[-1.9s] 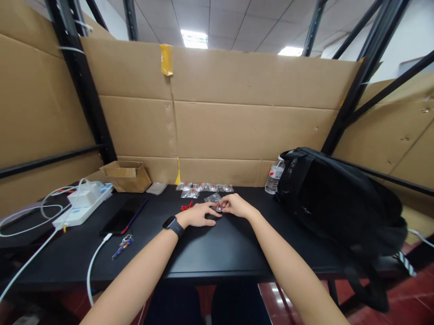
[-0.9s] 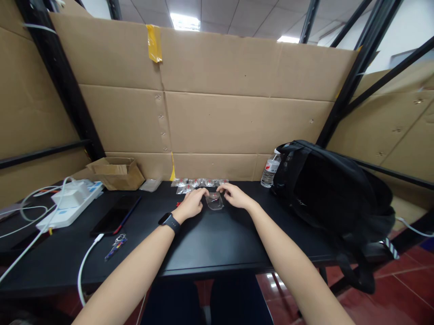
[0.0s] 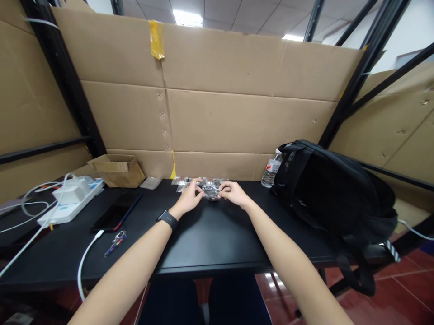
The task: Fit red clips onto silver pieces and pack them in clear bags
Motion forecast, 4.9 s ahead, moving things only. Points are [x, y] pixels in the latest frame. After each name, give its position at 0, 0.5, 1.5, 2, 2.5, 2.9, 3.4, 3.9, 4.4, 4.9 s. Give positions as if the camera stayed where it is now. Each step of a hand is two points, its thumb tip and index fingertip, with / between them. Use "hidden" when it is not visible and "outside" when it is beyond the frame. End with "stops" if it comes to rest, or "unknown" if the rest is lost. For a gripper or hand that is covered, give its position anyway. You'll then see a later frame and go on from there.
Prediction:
small clear plastic bag: [211, 190] [215, 201] [208, 194] [203, 189] stops
round silver pieces with red clips: [211, 190] [215, 201] [208, 194] [203, 189] stops
round silver piece: hidden hidden [237, 199] [237, 199] [234, 194] [225, 190] [214, 190] [214, 189] [211, 186] [208, 189]
small red clip: hidden hidden hidden hidden [188, 198] [201, 190] [206, 192] [207, 190] [209, 191] [210, 192]
left hand: [204, 192]/[203, 182] [208, 201]/[212, 197] [203, 197]/[206, 195] [186, 190]/[186, 192] [188, 198]/[187, 201] [202, 192]/[200, 194] [208, 193]/[208, 195] stops
right hand: [219, 194]/[219, 191] [225, 202]/[218, 203] [210, 206]/[207, 199] [233, 208]/[230, 193] [235, 205]/[231, 196] [223, 200]/[221, 188] [210, 200]/[209, 186] [209, 200]/[210, 186] [210, 197]/[212, 186] [211, 193]/[210, 196]

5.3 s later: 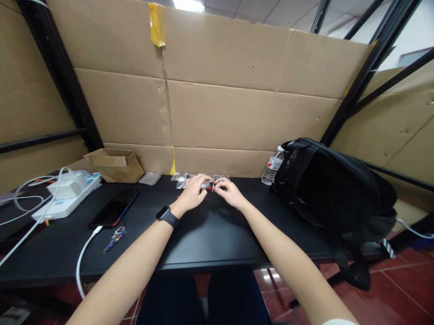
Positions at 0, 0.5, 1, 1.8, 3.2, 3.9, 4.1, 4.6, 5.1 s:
round silver piece: [207, 185] [206, 190] [207, 193] [217, 196] stops
round silver piece: hidden hidden hidden [236, 194] [213, 185] [210, 185] [209, 186] [212, 200] [213, 205]
small red clip: [212, 189] [211, 191] [213, 193] [218, 195] stops
small red clip: hidden hidden hidden [188, 194] [207, 187] [212, 188] [211, 188] [212, 197] [212, 202]
left hand: [206, 190]/[213, 182] [214, 199]/[214, 188] [210, 202]/[212, 189] [193, 199]/[191, 200] [209, 187]/[209, 188] [210, 188]/[211, 188] [210, 188]/[211, 189] [211, 192]/[212, 190] [210, 204]/[212, 201]
right hand: [213, 189]/[214, 192] [214, 192]/[215, 194] [218, 193]/[218, 195] [237, 205]/[231, 195] [210, 196]/[212, 183] [212, 192]/[214, 193] [211, 191]/[212, 193] [214, 195]/[215, 199] [217, 195]/[216, 193]

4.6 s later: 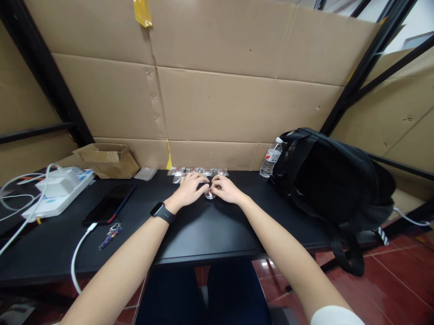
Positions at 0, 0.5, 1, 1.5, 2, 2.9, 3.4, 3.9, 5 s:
round silver piece: [215, 189] [215, 189] [215, 189] [215, 189] [215, 189] [215, 189] [215, 189] [216, 191] [212, 180]
small clear plastic bag: hidden hidden hidden [143, 172] [144, 172] [149, 163] [206, 185] [209, 183] [203, 182]
left hand: [208, 186]/[209, 184] [208, 198]/[210, 195] [176, 179]/[171, 170] [165, 178]/[158, 172] [164, 177]/[153, 172] [167, 169]/[160, 155] [203, 193]/[212, 186] [212, 194]/[210, 197] [206, 179]/[206, 177]
right hand: [212, 189]/[212, 192] [215, 189]/[213, 186] [217, 197]/[220, 183] [217, 197]/[220, 183] unknown

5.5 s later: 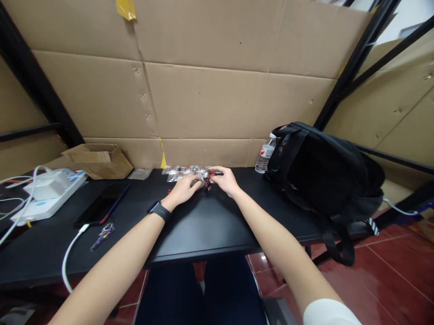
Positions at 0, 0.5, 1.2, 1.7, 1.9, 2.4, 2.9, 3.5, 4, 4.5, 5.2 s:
round silver piece: [207, 176] [206, 188] [210, 184] [208, 174] [210, 175] [204, 178] [219, 176] [219, 181] [218, 186] [211, 189] [208, 186]
round silver piece: [201, 197] [201, 197] [197, 201] [196, 175] [195, 176] [199, 177] [218, 176] [218, 181] [217, 186] [210, 188] [208, 186]
small red clip: hidden [206, 188] [208, 186] [208, 172] [208, 174] [215, 175] [220, 176] [219, 182] hidden hidden hidden
small red clip: [202, 195] [202, 195] [198, 198] [194, 173] [193, 173] [196, 177] hidden hidden hidden hidden hidden
small clear plastic bag: [199, 181] [197, 182] [197, 182] [197, 182] [197, 182] [193, 180] [200, 185] [204, 187] [206, 187] [204, 185] [207, 189]
left hand: [200, 182]/[202, 181] [193, 183]/[195, 181] [198, 199]/[198, 200] [196, 175]/[196, 175] [196, 175]/[197, 175] [198, 178]/[199, 178] [190, 192]/[201, 194] [192, 197]/[204, 196] [203, 203]/[211, 199] stops
right hand: [210, 177]/[208, 172] [215, 191]/[208, 185] [211, 192]/[203, 181] [206, 177]/[211, 176] [205, 181]/[209, 177] [202, 182]/[201, 170] [217, 182]/[211, 172] [218, 189]/[213, 182] [216, 197]/[218, 192] [214, 191]/[214, 186] [208, 184]/[209, 176]

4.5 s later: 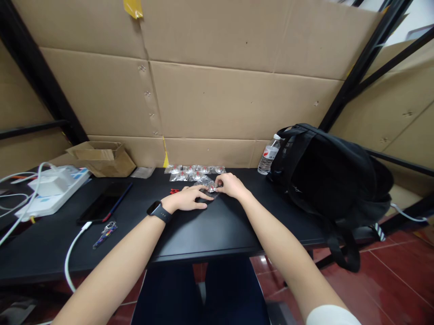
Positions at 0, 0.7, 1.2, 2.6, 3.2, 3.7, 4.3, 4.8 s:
round silver piece: [214, 189] [211, 186] [206, 185] [206, 188] [206, 185] [206, 191] [211, 181] [209, 177]
round silver piece: [214, 189] [211, 186] [206, 185] [206, 188] [206, 185] [206, 191] [211, 181] [209, 177]
left hand: [206, 207]/[214, 200] [207, 205]/[211, 202] [197, 192]/[201, 187] [199, 191]/[204, 189] [201, 187]/[202, 185] [201, 192]/[202, 189] [201, 193]/[205, 191] [168, 178]/[174, 175]
right hand: [216, 191]/[216, 186] [210, 184]/[211, 176] [216, 190]/[212, 184] [217, 192]/[209, 187] [211, 183]/[210, 187] [211, 191]/[208, 188] [215, 189]/[211, 183] [218, 183]/[212, 176]

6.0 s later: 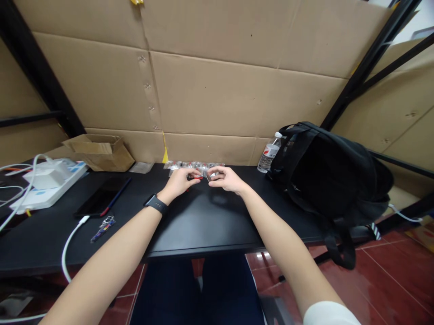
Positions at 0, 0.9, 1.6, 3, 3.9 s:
round silver piece: [212, 175] [209, 176] [208, 175] [205, 173] [202, 183]
left hand: [201, 181]/[201, 177] [202, 177]/[203, 179] [201, 178]/[201, 182] [201, 175]/[203, 177] [206, 188]/[209, 181]
right hand: [210, 185]/[208, 174] [203, 185]/[205, 172] [203, 184]/[207, 174] [207, 173]/[206, 177] [208, 179]/[209, 181]

